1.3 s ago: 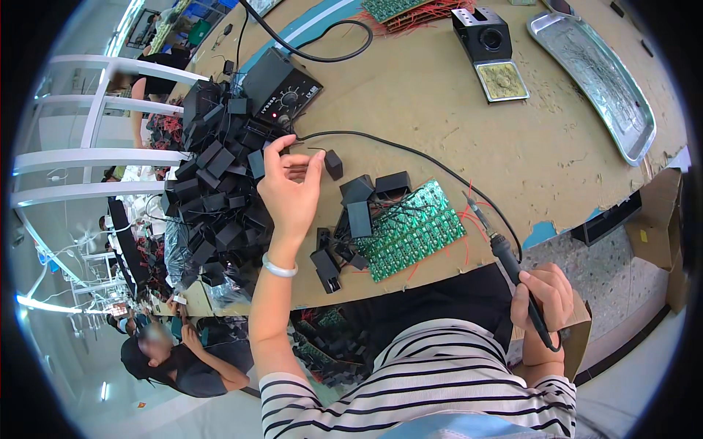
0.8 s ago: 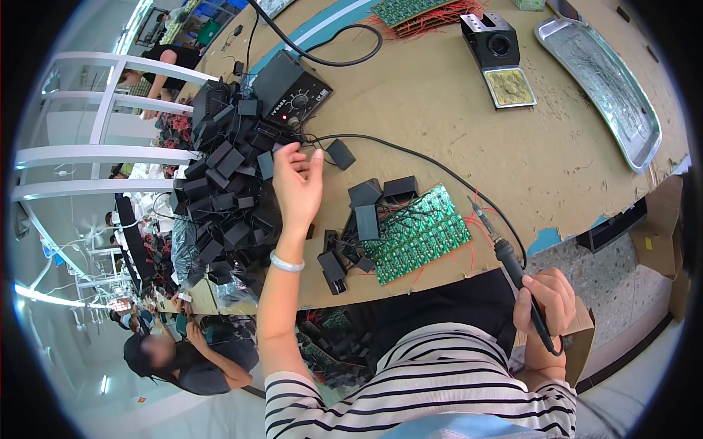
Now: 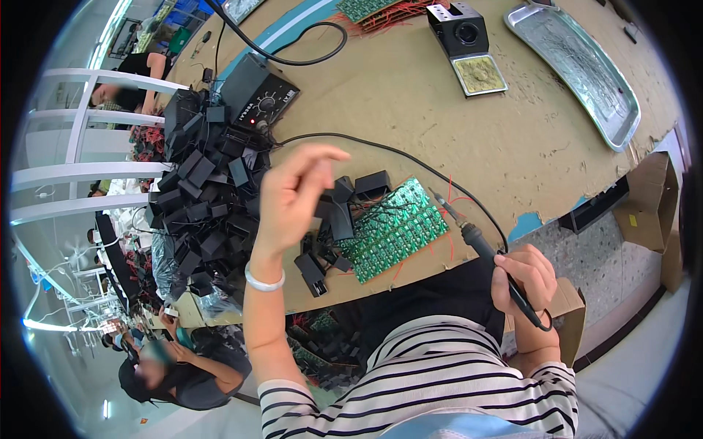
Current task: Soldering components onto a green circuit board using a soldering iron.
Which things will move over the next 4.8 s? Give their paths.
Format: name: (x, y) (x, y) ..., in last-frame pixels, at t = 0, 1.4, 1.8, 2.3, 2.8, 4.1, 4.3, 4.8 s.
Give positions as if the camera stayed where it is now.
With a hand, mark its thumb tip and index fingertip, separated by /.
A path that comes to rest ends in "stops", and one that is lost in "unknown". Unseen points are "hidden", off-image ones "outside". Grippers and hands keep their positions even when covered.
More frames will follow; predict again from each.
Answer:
soldering iron: (487, 252) (496, 246) (498, 254) (494, 257) (488, 259) (500, 266) (504, 256) (469, 293)
black box component with wires: (325, 206) hidden hidden (355, 156) (351, 169) (351, 178) stops
left hand: (328, 165)/(342, 162) (398, 182)/(397, 179) (392, 181)/(401, 174) (363, 209)/(369, 204) (408, 202)/(411, 195) (403, 208)/(407, 186) (313, 227)/(313, 210) (272, 216)/(264, 235)
right hand: (497, 262)/(501, 259) (506, 254)/(508, 251) (509, 267)/(513, 261) (504, 271)/(510, 266) (496, 266)/(500, 262) (513, 281)/(518, 276) (520, 276)/(523, 271) (476, 295)/(479, 296)

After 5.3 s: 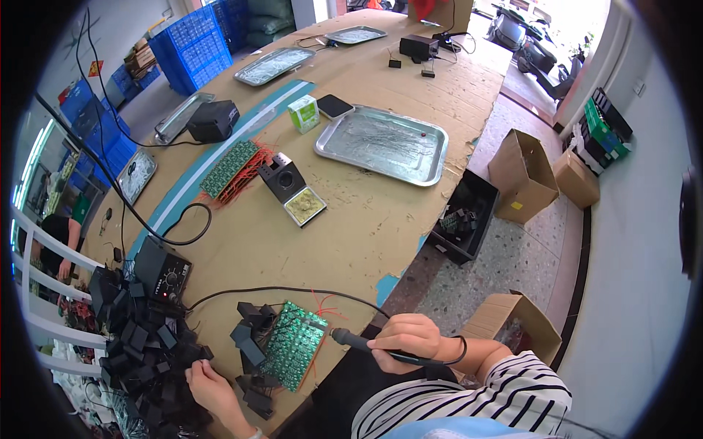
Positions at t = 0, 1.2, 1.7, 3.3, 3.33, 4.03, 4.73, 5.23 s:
soldering iron: (362, 345) (362, 362) (354, 369) (351, 365) (351, 365) (355, 368) (354, 384) (353, 386)
black box component with wires: (203, 354) (242, 357) (268, 368) stops
left hand: (203, 363)/(204, 370) (239, 366)/(235, 349) (282, 387)/(275, 377) (287, 385)/(281, 380) (286, 385)/(282, 379) (288, 402)/(277, 398) (299, 394)/(293, 385) (296, 388)/(292, 385)
right hand: (374, 343)/(372, 340) (379, 362)/(374, 359) (368, 367)/(363, 366) (369, 369)/(357, 371) (370, 368)/(357, 369) (373, 370)/(364, 370) (371, 382)/(360, 383) (369, 385)/(358, 385)

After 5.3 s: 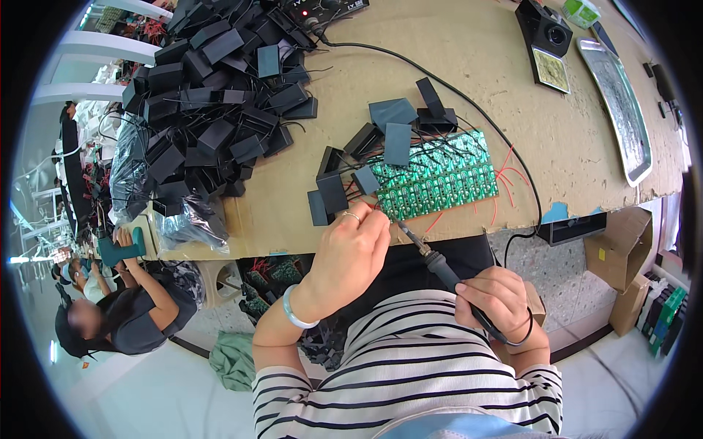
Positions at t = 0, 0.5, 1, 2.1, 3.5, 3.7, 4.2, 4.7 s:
soldering iron: (449, 278) (460, 282) (478, 273) (485, 262) (459, 260) (457, 260) (479, 260) (481, 264)
left hand: (384, 229)/(384, 225) (385, 222)/(381, 223) (381, 224)/(377, 221) (248, 189)/(218, 179) (369, 214)/(376, 203) (369, 215)/(377, 203) (372, 213)/(374, 205) (362, 202)/(354, 198)
right hand: (460, 289)/(462, 285) (470, 296)/(474, 294) (484, 289)/(492, 285) (495, 285)/(504, 282) (466, 269)/(469, 262) (464, 273)/(467, 267) (484, 276)/(492, 271) (488, 281)/(498, 276)

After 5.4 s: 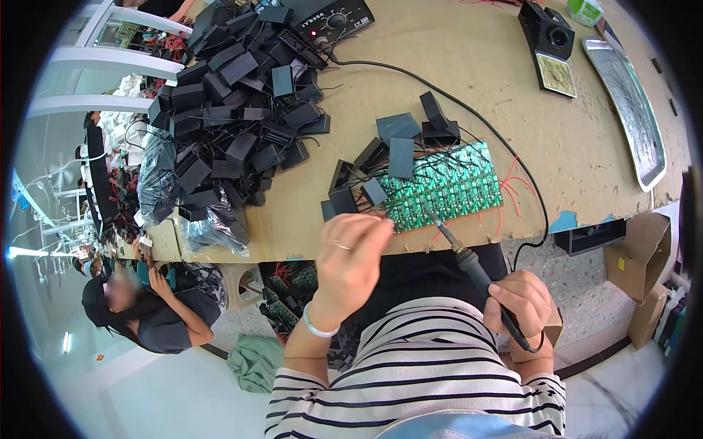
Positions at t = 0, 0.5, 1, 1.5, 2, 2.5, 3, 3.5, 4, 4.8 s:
soldering iron: (479, 277) (467, 285) (463, 285) (495, 276) (495, 277) (499, 273) (495, 273) (500, 275) (478, 269) (465, 269)
black box component with wires: hidden hidden hidden hidden hidden (273, 156) (311, 198) (313, 229) hidden hidden
left hand: (377, 231)/(385, 222) (393, 233)/(399, 226) (396, 233)/(401, 227) (396, 233)/(400, 228) (391, 235)/(396, 224) (278, 173)/(272, 168) (282, 204)/(284, 200) (282, 217)/(290, 200) (394, 217)/(394, 212) (394, 212)/(404, 201)
right hand: (492, 292)/(495, 289) (474, 295)/(478, 291) (473, 296)/(474, 294) (503, 294)/(509, 291) (501, 295)/(508, 291) (508, 293)/(515, 289) (505, 293)/(512, 289) (507, 293)/(516, 287) (487, 278)/(492, 272) (472, 279)/(475, 277)

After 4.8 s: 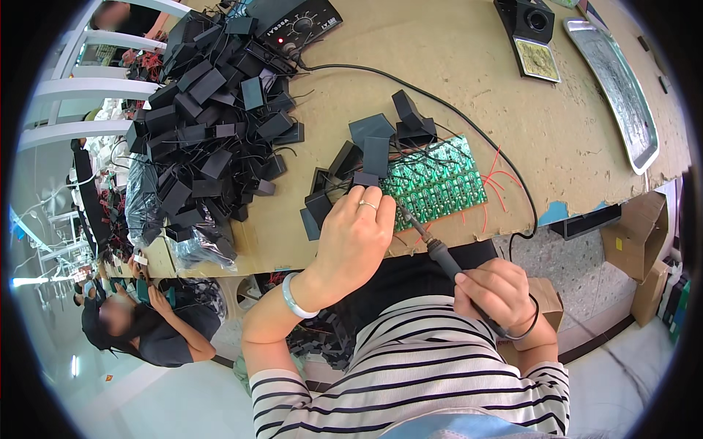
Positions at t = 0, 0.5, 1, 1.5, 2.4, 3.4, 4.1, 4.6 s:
soldering iron: (453, 269) (480, 270) (483, 276) (477, 282) (458, 288) (489, 271) (483, 274) (471, 266)
black box component with wires: hidden hidden hidden hidden hidden (251, 166) (286, 163) (290, 163)
left hand: (376, 216)/(385, 204) (380, 215)/(384, 207) (388, 230)/(391, 213) (377, 240)/(379, 231) (386, 231)/(385, 227) (253, 168)/(238, 166) (320, 195)/(332, 178) (384, 214)/(388, 205)
right hand: (460, 279)/(463, 278) (487, 284)/(492, 281) (489, 291)/(496, 286) (489, 295)/(493, 292) (470, 298)/(470, 298) (504, 292)/(507, 286) (491, 289)/(498, 285) (479, 278)/(484, 272)

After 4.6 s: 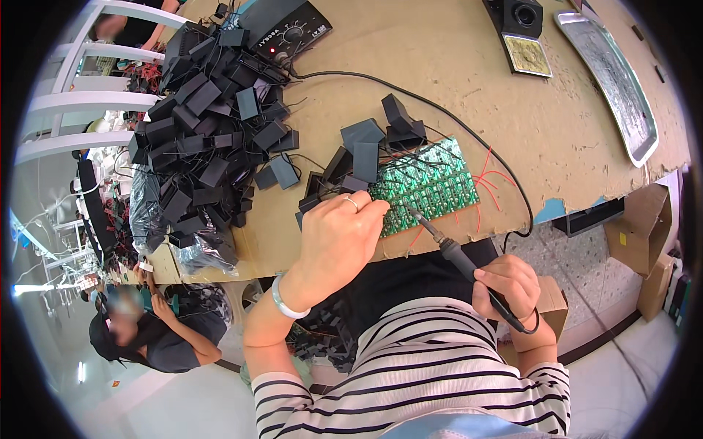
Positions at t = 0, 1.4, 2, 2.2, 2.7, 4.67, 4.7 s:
soldering iron: (466, 267) (476, 278) (464, 284) (462, 283) (473, 292) (465, 262) (464, 262)
left hand: (378, 218)/(382, 208) (384, 222)/(385, 202) (388, 234)/(394, 220) (385, 232)/(396, 218) (390, 228)/(395, 222) (397, 203)/(394, 202) (397, 203)/(394, 202)
right hand: (475, 279)/(479, 273) (485, 289)/(489, 287) (475, 294)/(476, 291) (473, 293)/(475, 290) (485, 305)/(486, 304) (476, 274)/(478, 270) (476, 274)/(477, 270)

